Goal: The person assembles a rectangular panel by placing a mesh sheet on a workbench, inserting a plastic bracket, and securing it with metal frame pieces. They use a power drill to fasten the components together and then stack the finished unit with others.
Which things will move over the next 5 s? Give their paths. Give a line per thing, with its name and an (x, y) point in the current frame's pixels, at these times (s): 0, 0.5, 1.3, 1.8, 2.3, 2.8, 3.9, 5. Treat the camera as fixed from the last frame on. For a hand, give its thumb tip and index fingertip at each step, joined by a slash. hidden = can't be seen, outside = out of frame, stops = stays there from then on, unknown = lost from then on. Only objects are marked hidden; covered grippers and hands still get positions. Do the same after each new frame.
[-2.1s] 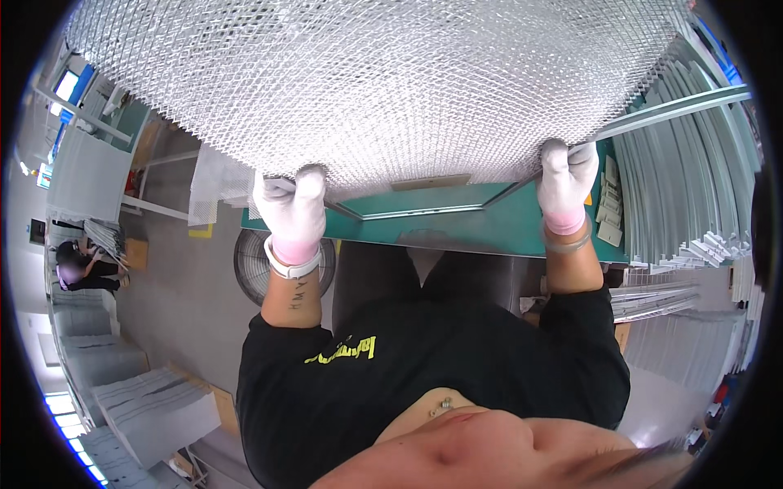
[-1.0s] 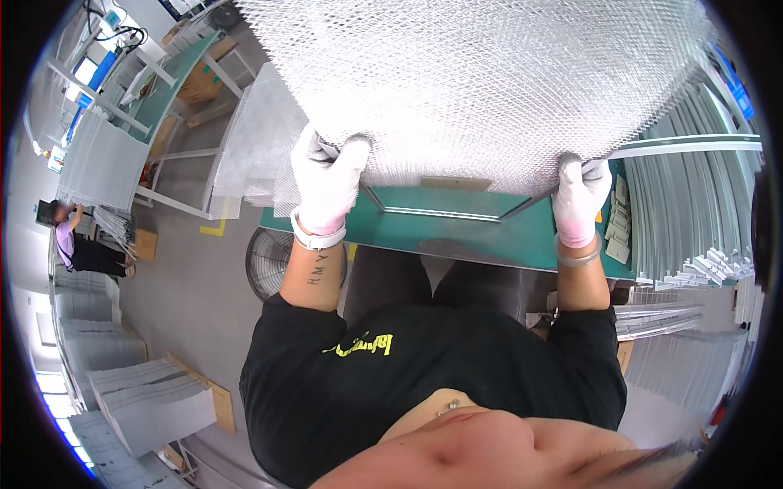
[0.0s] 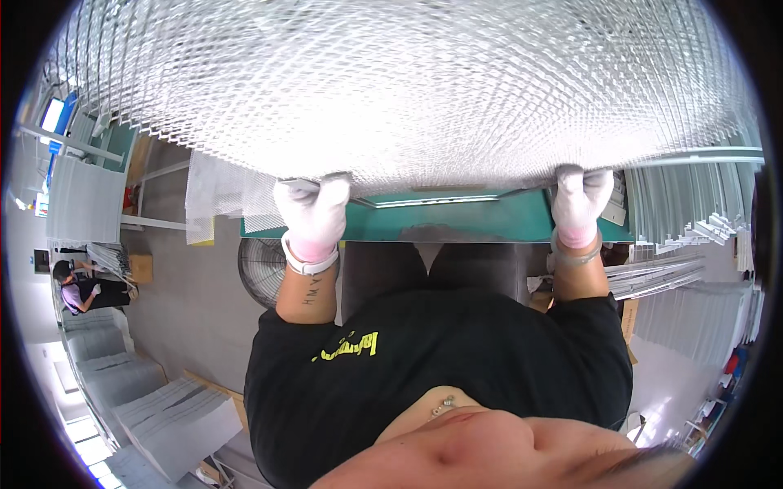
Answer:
metal-framed mesh filter panel: (434, 122) (439, 142) (435, 116) (338, 220) (340, 237) (330, 224) (431, 97) (507, 239)
left hand: (343, 172)/(338, 160) (384, 191)/(378, 169) (393, 179)/(372, 151) (359, 123)/(388, 130) (380, 134)/(407, 167) (349, 138)/(373, 139) (355, 121)/(354, 106) (430, 297)/(454, 280)
right hand: (557, 158)/(559, 137) (498, 176)/(497, 153) (488, 197)/(483, 175) (448, 258)/(459, 202) (457, 255)/(439, 226) (457, 229)/(457, 187) (510, 178)/(525, 148) (613, 276)/(609, 252)

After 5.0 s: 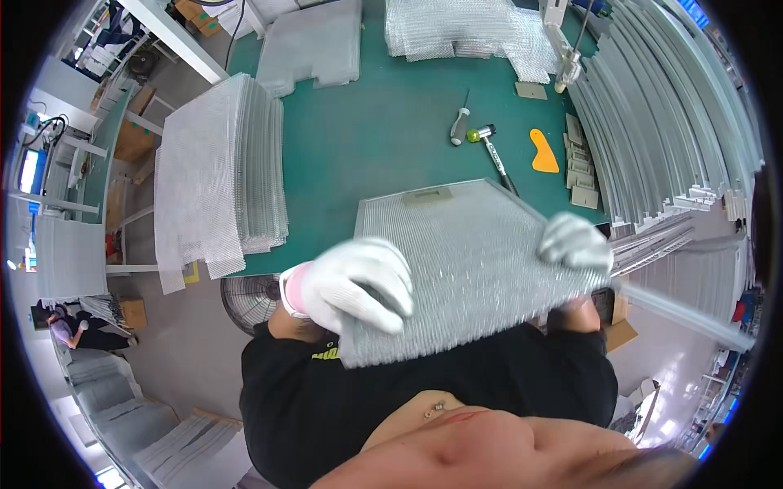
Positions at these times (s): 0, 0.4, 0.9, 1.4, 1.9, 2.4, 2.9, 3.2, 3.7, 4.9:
metal-framed mesh filter panel: (453, 257) (459, 275) (456, 219) (447, 249) (439, 284) (435, 284) (437, 174) (437, 161) (432, 149) (405, 166)
left hand: (382, 323)/(402, 304) (390, 247)/(408, 210) (349, 263)/(346, 249) (355, 289)/(366, 270) (386, 232)/(395, 209) (362, 211)/(369, 203) (367, 191)/(359, 170) (341, 144)/(331, 120) (338, 131)/(328, 104) (344, 112)/(270, 101)
right hand: (578, 278)/(571, 252) (559, 308)/(556, 296) (556, 232)/(557, 205) (554, 264)/(554, 245) (521, 331)/(530, 323) (526, 330)/(532, 320) (576, 173)/(567, 145) (549, 132)/(551, 118) (557, 123)/(558, 63) (475, 117)/(407, 90)

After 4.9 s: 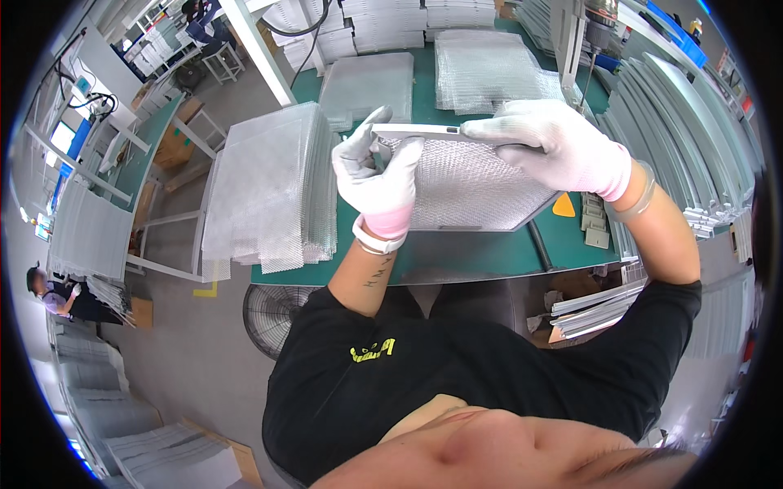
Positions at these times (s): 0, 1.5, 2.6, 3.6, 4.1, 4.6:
metal-framed mesh filter panel: (465, 186) (438, 171) (454, 162) (455, 161) (449, 156) (449, 159)
mallet with yellow-green tip: (537, 241) (596, 205) (630, 206) (553, 218) stops
orange power drill with gray screw feeder: (587, 24) (587, 24) (587, 24) (608, 58) (605, 78) (587, 79)
left hand: (421, 143)/(366, 124) (541, 186)/(557, 161) (558, 174)/(553, 147) (553, 187)/(539, 186) (553, 171)/(552, 165) (556, 175)/(553, 168)
right hand: (515, 153)/(472, 130) (592, 238)/(598, 206) (635, 241)/(636, 200) unknown

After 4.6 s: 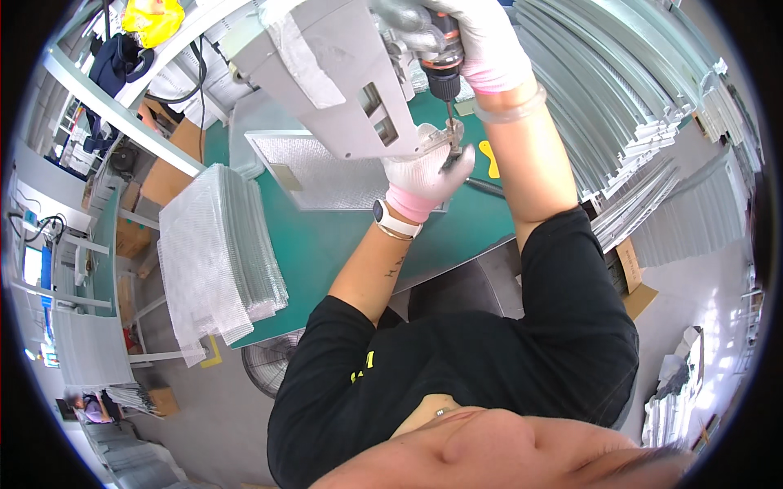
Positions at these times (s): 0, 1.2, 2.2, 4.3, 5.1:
metal-framed mesh filter panel: (343, 178) hidden (370, 270) (394, 313) (412, 329)
orange power drill with gray screw feeder: (391, 49) (326, 115) (385, 39) (388, 58) (369, 111)
left hand: (465, 147)/(460, 142) (455, 170)/(447, 167) (378, 355)/(374, 352) (372, 289)/(360, 285) (396, 315)/(375, 322)
right hand: outside (312, 49)/(271, 49) outside (409, 194)/(358, 145) unknown

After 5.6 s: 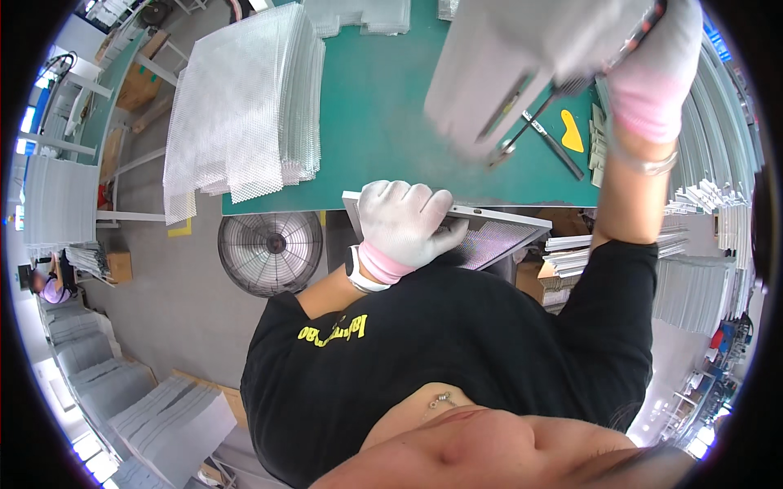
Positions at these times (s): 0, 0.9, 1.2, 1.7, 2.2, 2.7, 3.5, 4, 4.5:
metal-framed mesh filter panel: (471, 238) (490, 245) (531, 257) (480, 231) (469, 226) (662, 141) hidden hidden hidden
orange power drill with gray screw feeder: (575, 37) (529, 71) (569, 101) (562, 45) (699, 63) stops
notched silver mesh sheet: (230, 104) (230, 104) (230, 104) (230, 104) (230, 104) (230, 104) (298, 35) (407, 125) (381, 112)
notched fine mesh sheet: (357, 12) (357, 12) (357, 12) (357, 12) (357, 12) (357, 12) (357, 12) (357, 12) outside
left hand: (455, 217)/(441, 206) (470, 226)/(469, 207) (478, 229)/(469, 211) (462, 206)/(454, 189) (460, 185)/(452, 156) (291, 195)/(252, 148) (354, 200)/(357, 147) (404, 168)/(395, 135) (400, 170)/(384, 134)

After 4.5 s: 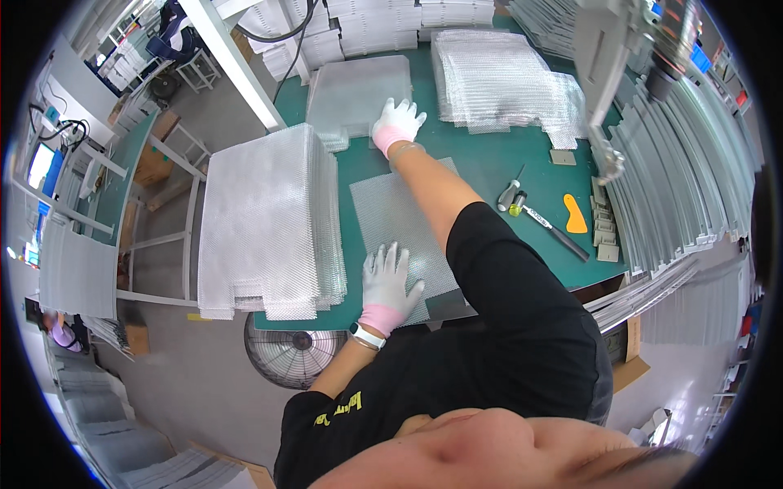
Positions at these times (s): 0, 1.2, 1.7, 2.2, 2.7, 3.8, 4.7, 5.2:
notched silver mesh sheet: (398, 226) (429, 243) (427, 243) (438, 245) stops
notched fine mesh sheet: (360, 95) (422, 248) (427, 240) (427, 235) (444, 241) stops
notched coarse mesh sheet: (489, 71) (489, 71) (489, 71) (489, 71) (489, 71) (492, 97) (428, 140) (421, 202)
narrow mesh strip: (565, 108) (565, 108) (565, 108) (565, 108) (565, 108) (565, 108) (579, 103) (449, 68)
left hand: (420, 281)/(403, 248) (385, 292)/(349, 267) (397, 281)/(365, 257) (396, 283)/(363, 257) (397, 277)/(389, 252) (454, 68)/(450, 54) (337, 218)/(332, 199) (337, 262)/(334, 245)
right hand: (386, 119)/(395, 99) (494, 267)/(499, 237) (478, 270)/(484, 243) (476, 272)/(482, 246) (504, 121)/(488, 101) (536, 185)/(537, 164) (541, 92)/(544, 79) (520, 73)/(511, 46)

